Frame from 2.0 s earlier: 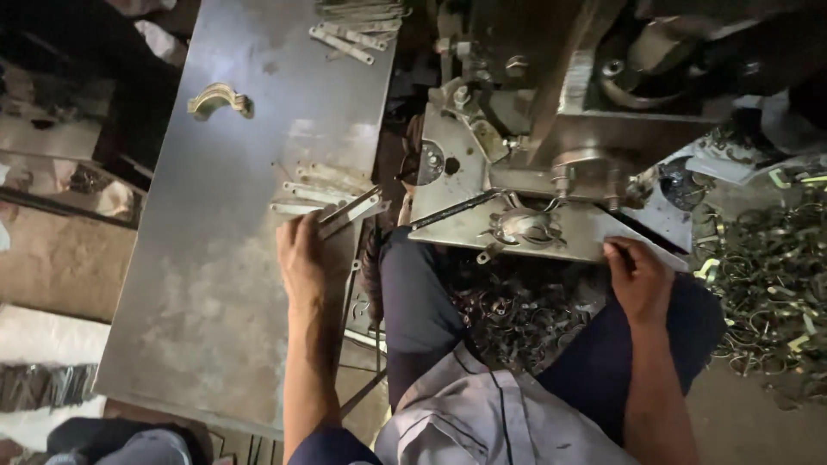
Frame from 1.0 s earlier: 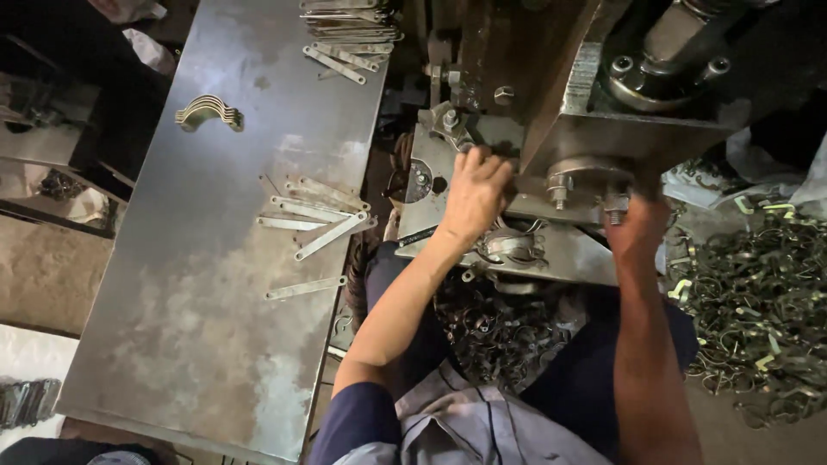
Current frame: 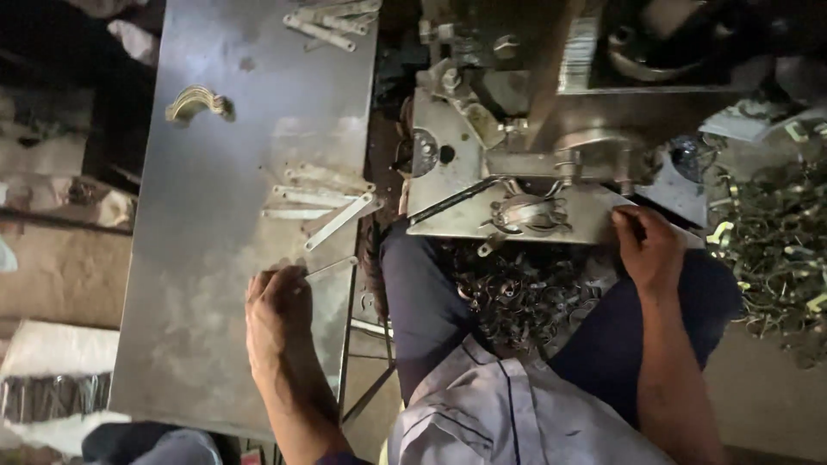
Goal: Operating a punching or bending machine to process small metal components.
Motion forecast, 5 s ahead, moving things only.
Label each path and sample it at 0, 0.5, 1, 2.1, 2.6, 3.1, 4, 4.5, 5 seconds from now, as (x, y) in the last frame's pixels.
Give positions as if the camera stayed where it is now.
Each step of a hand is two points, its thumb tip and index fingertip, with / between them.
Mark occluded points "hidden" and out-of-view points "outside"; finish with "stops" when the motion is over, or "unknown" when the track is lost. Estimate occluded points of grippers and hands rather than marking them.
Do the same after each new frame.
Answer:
flat metal strip: (323, 270) (421, 224) (571, 146) hidden hidden hidden hidden hidden hidden
metal strip with end holes: (339, 221) (339, 221) (339, 221) (351, 201) (358, 190) (546, 156) hidden hidden hidden
left hand: (296, 282)/(297, 268) (400, 208)/(407, 187) (518, 130)/(522, 113) (327, 218)/(323, 208) (330, 202)/(329, 179) (514, 137)/(512, 115) (376, 206)/(380, 179) (333, 212)/(325, 199) (329, 223)/(328, 204)
right hand: (617, 213)/(620, 208) (581, 197)/(589, 179) (626, 161)/(619, 154) (615, 205)/(619, 196) (594, 205)/(596, 195) (590, 181)/(578, 172) (620, 207)/(624, 196) (613, 205)/(615, 194) (549, 195)/(554, 182)

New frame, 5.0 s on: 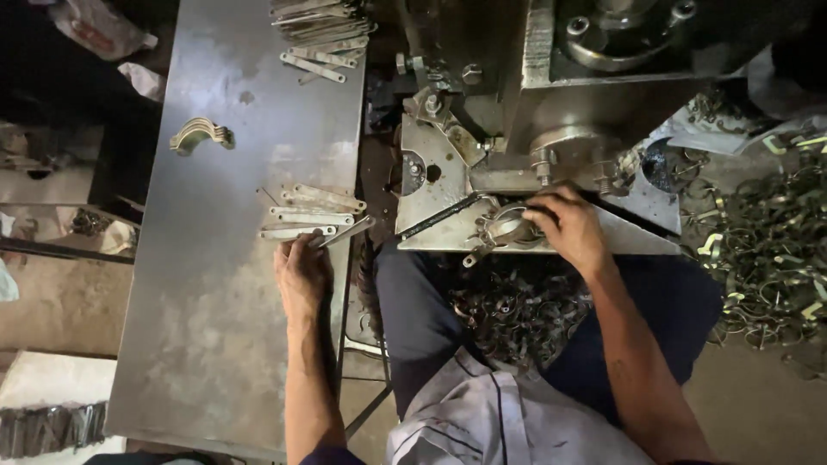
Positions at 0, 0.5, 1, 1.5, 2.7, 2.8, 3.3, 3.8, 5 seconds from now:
metal strip with end holes: hidden (528, 217) (544, 243) (540, 244) hidden hidden hidden hidden hidden
flat metal strip: (344, 234) (341, 233) (346, 231) (344, 229) (348, 229) (350, 228) (345, 227) (479, 245) hidden
bunch of curved metal clamps: (509, 227) (509, 227) (509, 227) (509, 227) (509, 227) (508, 228) (508, 257) hidden hidden
left hand: (317, 251)/(314, 233) (314, 255)/(314, 234) (315, 249)/(318, 230) (315, 248)/(316, 230) (320, 250)/(320, 234) (324, 247)/(323, 233) (315, 249)/(315, 231) (444, 228)/(451, 216) (481, 176)/(493, 143)
right hand: (528, 212)/(532, 198) (534, 232)/(540, 227) (549, 252)/(555, 249) (546, 260)/(549, 256) (516, 218)/(528, 197) (504, 230)/(514, 193) (498, 276)/(506, 250) (523, 265)/(512, 238) (618, 144)/(647, 123)

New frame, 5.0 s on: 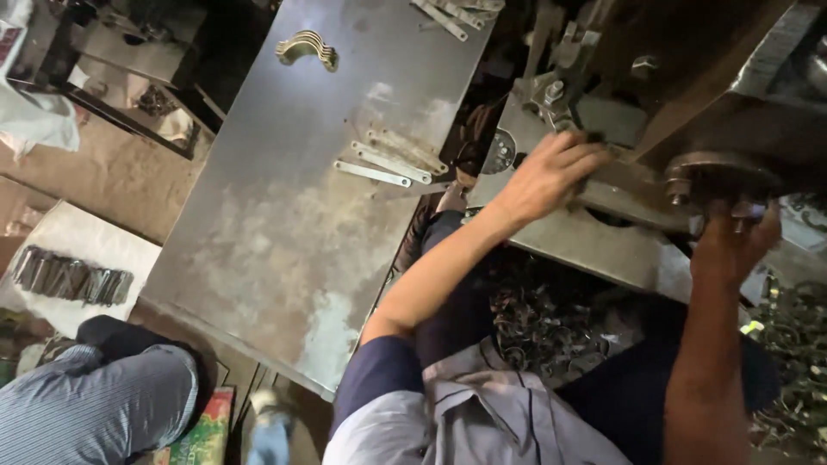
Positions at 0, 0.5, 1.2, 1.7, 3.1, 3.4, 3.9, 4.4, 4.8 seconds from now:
dark flat metal strip: (411, 191) (420, 192) (470, 204) (618, 182) hidden hidden hidden hidden hidden
flat metal strip: (372, 173) (372, 173) (372, 173) (372, 173) (378, 174) (386, 175) (396, 182) (380, 189) (375, 185)
left hand: (571, 183)/(600, 154) (392, 196)/(388, 185) (468, 191)/(479, 170) (595, 154)/(600, 136) (368, 169)/(365, 154) (379, 162)/(379, 155) (381, 170)/(378, 158) (351, 205)/(350, 179) (338, 201)/(346, 178)
right hand: (711, 204)/(748, 194) (688, 272)/(696, 270) (650, 250)/(656, 240) (670, 214)/(659, 207) (693, 268)/(697, 267) (679, 261)/(685, 257) (675, 260)/(680, 253) (665, 259)/(669, 250) (647, 256)/(650, 248)

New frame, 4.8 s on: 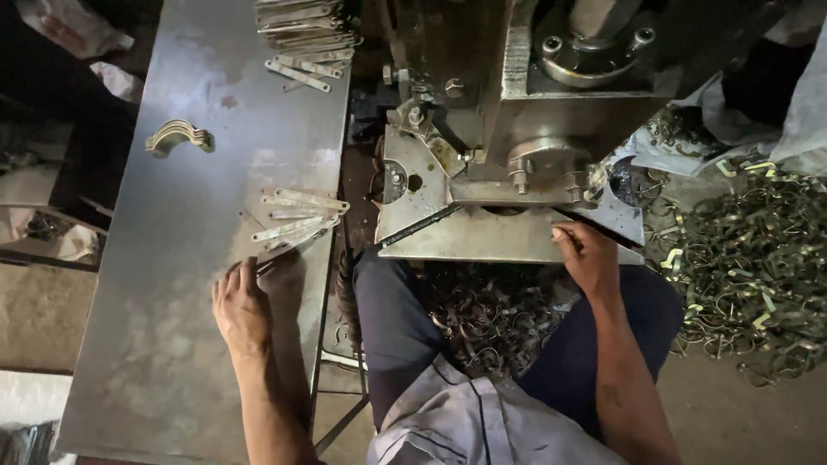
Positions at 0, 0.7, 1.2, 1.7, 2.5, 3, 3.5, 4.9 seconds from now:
flat metal strip: (287, 253) (504, 183) hidden hidden hidden hidden hidden hidden
flat metal strip: (300, 239) (300, 239) (300, 239) (238, 290) (311, 237) (501, 173) hidden hidden
flat metal strip: (288, 229) (288, 229) (288, 229) (288, 229) (288, 229) (288, 229) (288, 229) (479, 203)
left hand: (252, 282)/(252, 258) (466, 170)/(466, 154) (482, 181)/(487, 160) (339, 247)/(334, 221) (324, 239)/(329, 222) (478, 163)/(478, 149) (463, 189)/(473, 163) (463, 188)/(460, 171)
right hand: (555, 233)/(556, 225) (551, 207)/(539, 204) (596, 177)/(627, 156) (620, 222)/(623, 219) (552, 230)/(554, 218) (567, 196)/(559, 195) (615, 166)/(627, 149) (523, 207)/(536, 186)

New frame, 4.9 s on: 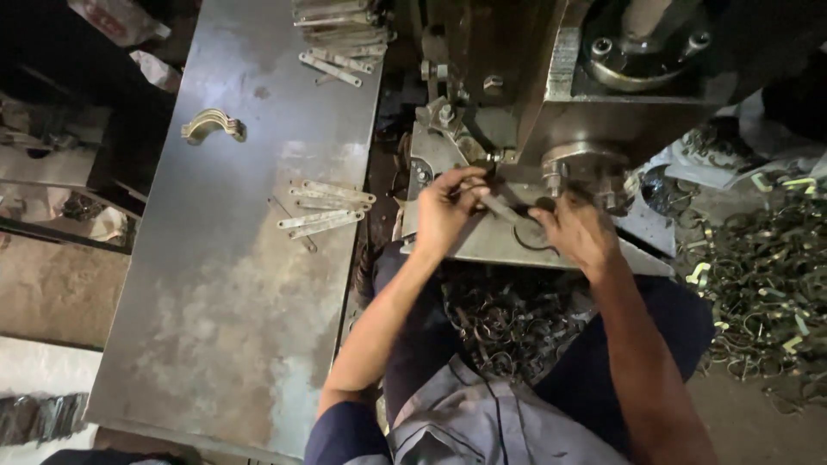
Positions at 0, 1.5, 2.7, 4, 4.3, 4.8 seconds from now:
flat metal strip: (317, 218) (333, 215) (531, 187) hidden hidden hidden
flat metal strip: (326, 226) (326, 226) (326, 226) (318, 219) (302, 219) (504, 210)
left hand: (483, 191)/(482, 174) (299, 226)/(294, 221) (492, 169)/(499, 152) (288, 231)/(288, 226) (279, 230)/(284, 211) (476, 190)/(484, 166)
right hand: (542, 214)/(557, 194) (606, 240)/(611, 234) (575, 211)/(562, 210) (599, 246)/(603, 241) (592, 253)/(592, 245) (542, 214)/(554, 206)

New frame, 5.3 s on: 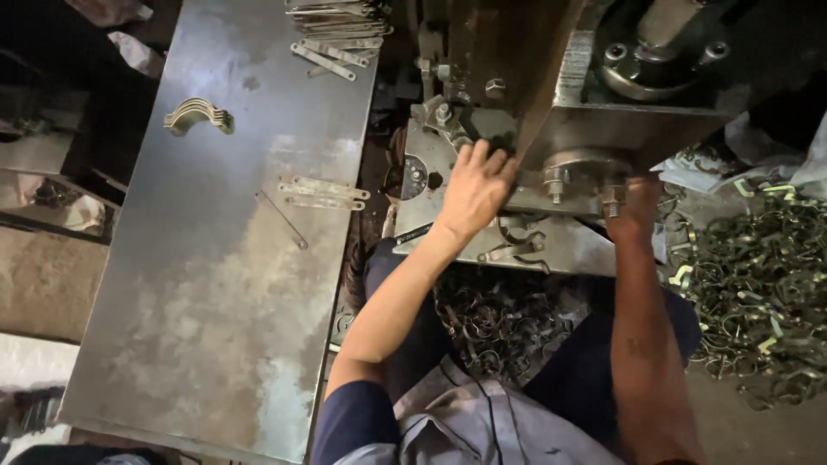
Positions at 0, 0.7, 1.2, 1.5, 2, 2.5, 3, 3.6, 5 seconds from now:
flat metal strip: (332, 189) (334, 199) (338, 167) (354, 171) (527, 179) hidden hidden hidden hidden
left hand: (506, 178)/(513, 160) (311, 197)/(302, 179) (313, 197)/(308, 173) (308, 179)/(320, 148) (492, 155)/(492, 141) (499, 175)/(507, 154) (356, 217)/(356, 194) (318, 217)/(307, 202) (495, 180)/(506, 157)
right hand: (607, 193)/(625, 180) (586, 245)/(592, 241) (593, 241)/(594, 233) (556, 229)/(559, 216) (570, 204)/(554, 199) (613, 195)/(630, 174) (642, 243)/(642, 238) (610, 244)/(617, 239) (620, 173)/(633, 168)

